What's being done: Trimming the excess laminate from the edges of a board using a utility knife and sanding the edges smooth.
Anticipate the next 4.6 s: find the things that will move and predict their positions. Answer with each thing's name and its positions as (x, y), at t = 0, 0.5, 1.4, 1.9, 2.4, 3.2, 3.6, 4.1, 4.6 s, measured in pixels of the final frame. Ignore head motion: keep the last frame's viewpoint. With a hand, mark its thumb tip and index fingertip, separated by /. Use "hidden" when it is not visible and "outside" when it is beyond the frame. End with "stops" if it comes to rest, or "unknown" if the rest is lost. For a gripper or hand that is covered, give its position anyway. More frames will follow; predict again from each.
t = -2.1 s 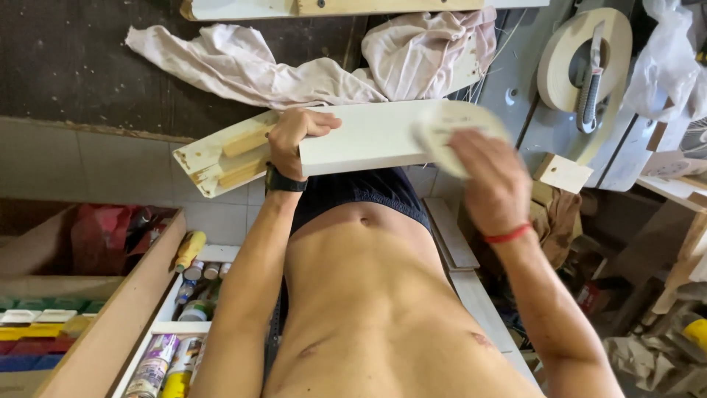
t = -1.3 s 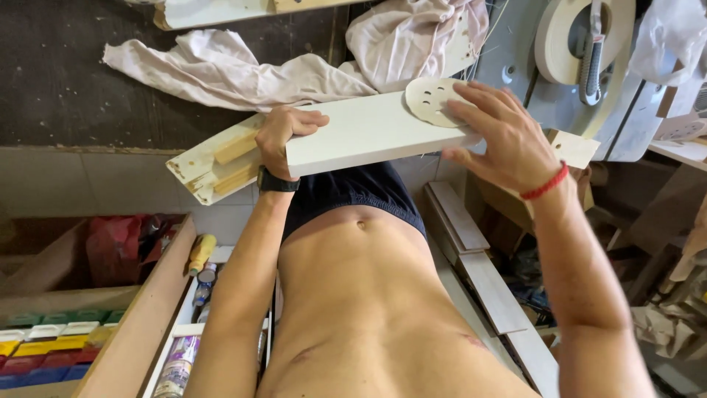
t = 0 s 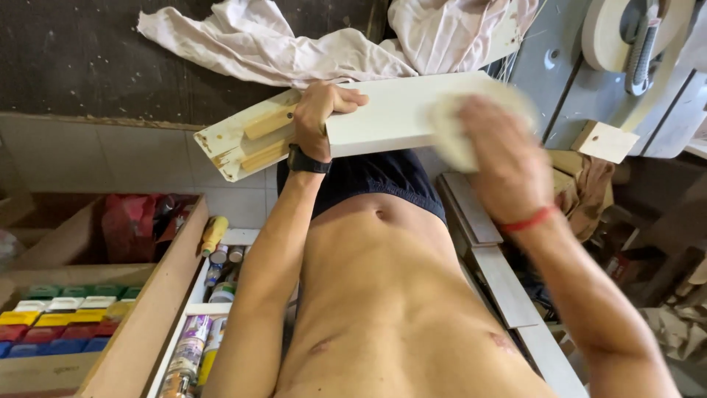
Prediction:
white laminated board: (403, 112) (402, 112) (441, 111) (445, 105) (432, 110) (419, 118) (428, 107) (439, 118) (418, 118)
round sanding disc with holes: (482, 127) (486, 122) (359, 130) (406, 124) (536, 108) (480, 130) (420, 142) (369, 149) (503, 135)
left hand: (365, 102)/(355, 113) (353, 97)/(349, 113) (359, 99)/(348, 113) (352, 92)/(352, 93) (380, 97)/(353, 103) (354, 99)/(351, 108) (356, 98)/(354, 111) (359, 99)/(354, 115) (359, 109)/(349, 111)
right hand: (468, 147)/(448, 117) (459, 145)/(445, 113) (391, 162)/(368, 114) (411, 165)/(392, 123) (487, 139)/(489, 89) (454, 155)/(443, 108) (421, 160)/(410, 123) (387, 169)/(364, 130) (467, 170)/(460, 118)

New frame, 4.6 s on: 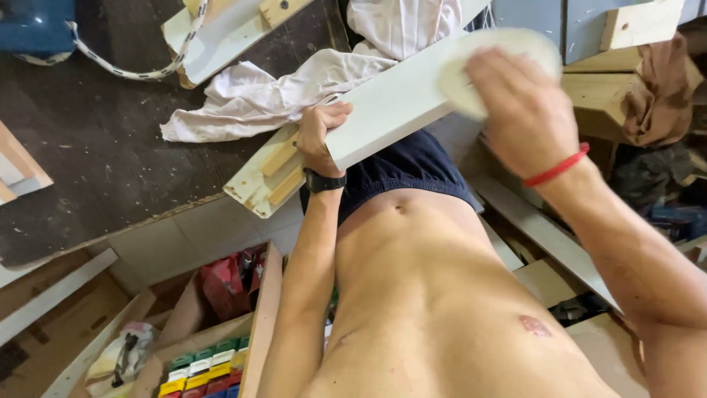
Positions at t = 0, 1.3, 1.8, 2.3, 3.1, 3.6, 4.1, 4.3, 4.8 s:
white laminated board: (407, 97) (410, 79) (393, 101) (407, 91) (419, 82) (428, 72) (424, 74) (423, 80) (420, 77)
round sanding disc with holes: (497, 73) (591, 41) (476, 59) (494, 50) (417, 90) (394, 119) (376, 134) (360, 150) (355, 143)
left hand: (349, 114)/(343, 120) (337, 102)/(341, 110) (346, 102)/(338, 115) (348, 106)/(343, 114) (343, 117)/(343, 120) (348, 116)/(343, 117) (346, 111)/(345, 110) stops
right hand: (476, 123)/(446, 78) (579, 55)/(588, 12) (459, 87)/(439, 64) (466, 74)/(445, 59) (401, 119)/(376, 97) (389, 140)/(358, 124) (381, 141)/(356, 130) (379, 154)/(345, 137) (363, 151)/(341, 137)

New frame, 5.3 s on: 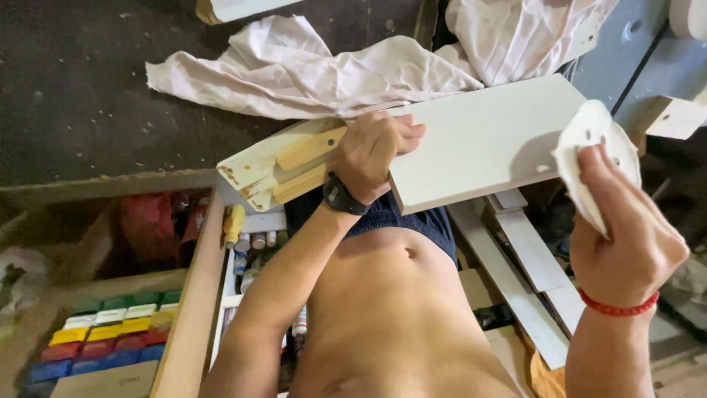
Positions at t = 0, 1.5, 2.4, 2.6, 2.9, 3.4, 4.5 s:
white laminated board: (481, 142) (485, 140) (498, 147) (515, 131) (481, 139) (482, 134) (510, 129)
round sanding disc with holes: (597, 166) (569, 152) (685, 131) (494, 179) (672, 131) (702, 129) outside
left hand: (425, 137)/(412, 145) (423, 145)/(412, 146) (473, 154)/(430, 154) (468, 141)/(425, 141) (424, 135)/(400, 143) (424, 126)/(406, 140) (418, 120)/(421, 122)
right hand: (579, 185)/(587, 169) (505, 193)/(480, 161) (600, 171)/(606, 127) (480, 242)/(459, 206) (670, 155)/(704, 122) outside outside

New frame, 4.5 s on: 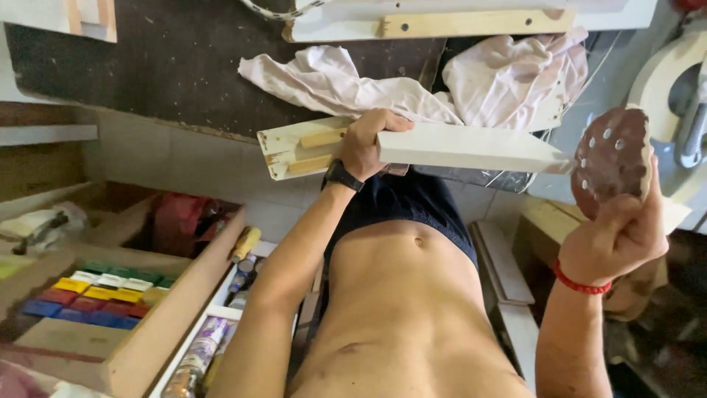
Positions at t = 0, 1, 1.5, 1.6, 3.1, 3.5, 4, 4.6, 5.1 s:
white laminated board: (470, 148) (569, 174) (667, 178) (674, 179) (683, 189) (671, 190) (679, 188) (631, 176) (635, 172)
round sanding disc with holes: (611, 164) (602, 156) (639, 144) (642, 142) (633, 147) (623, 149) (628, 143) (603, 126) (611, 142)
left hand: (403, 130)/(405, 130) (553, 145)/(553, 168) (625, 155)/(624, 175) (636, 154)/(632, 174) (665, 152)/(667, 174) (660, 154)/(661, 177) (659, 155)/(659, 176) (605, 161)/(620, 172) (595, 168)/(629, 164)
right hand: (643, 196)/(651, 160) (659, 230)/(619, 200) outside outside outside outside outside outside outside

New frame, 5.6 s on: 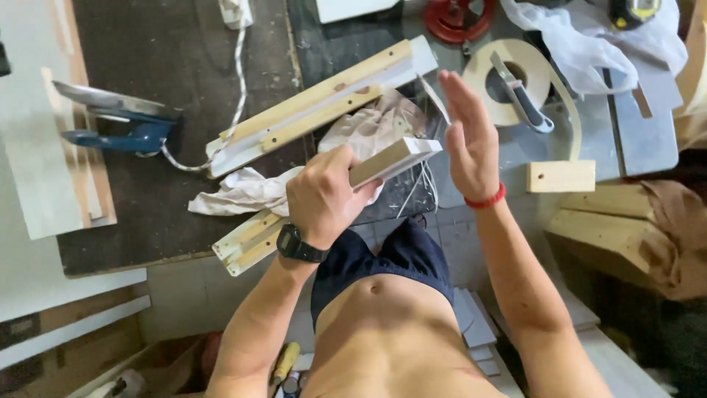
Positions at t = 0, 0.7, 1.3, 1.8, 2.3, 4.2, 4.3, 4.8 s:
white laminated board: (389, 161) (249, 236) (271, 228) (473, 252) (589, 239) outside outside hidden
round sanding disc with holes: (435, 99) (403, 112) stops
left hand: (378, 180)/(351, 173) (193, 271)/(209, 257) (238, 226)/(229, 232) unknown
right hand: (443, 126)/(449, 82) (459, 219)/(429, 198) (347, 223)/(359, 180) (531, 278)/(546, 260) (643, 276)/(623, 290) outside outside outside

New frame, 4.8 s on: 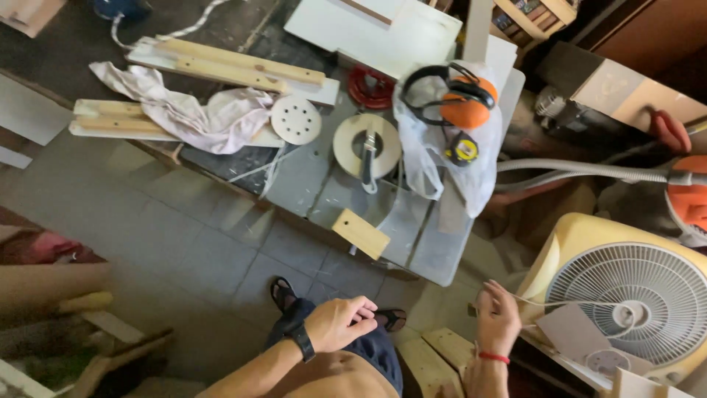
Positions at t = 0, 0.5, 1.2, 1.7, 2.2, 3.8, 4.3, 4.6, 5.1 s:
white laminated board with untrimmed edging: (378, 8) (378, 8) (378, 8) hidden hidden (284, 140) (280, 139) (280, 142) (278, 169)
utility knife with grey and black handle: (369, 156) (369, 156) (369, 156) (369, 156) hidden hidden hidden (317, 177) (234, 198)
worn white plank jig with wooden rails: (149, 122) (149, 122) (149, 122) (149, 122) (126, 110) (126, 100) (126, 100) (126, 100) hidden
left hand: (374, 321)/(373, 310) (191, 263)/(203, 253) (201, 174)/(205, 169) (184, 140)/(180, 123) (176, 141)/(198, 104) (258, 122)/(269, 94) (267, 114)/(278, 93) (282, 122)/(286, 91) (293, 125)/(296, 102)
right hand: (489, 297)/(488, 289) (285, 201)/(281, 194) (334, 6)/outside unknown

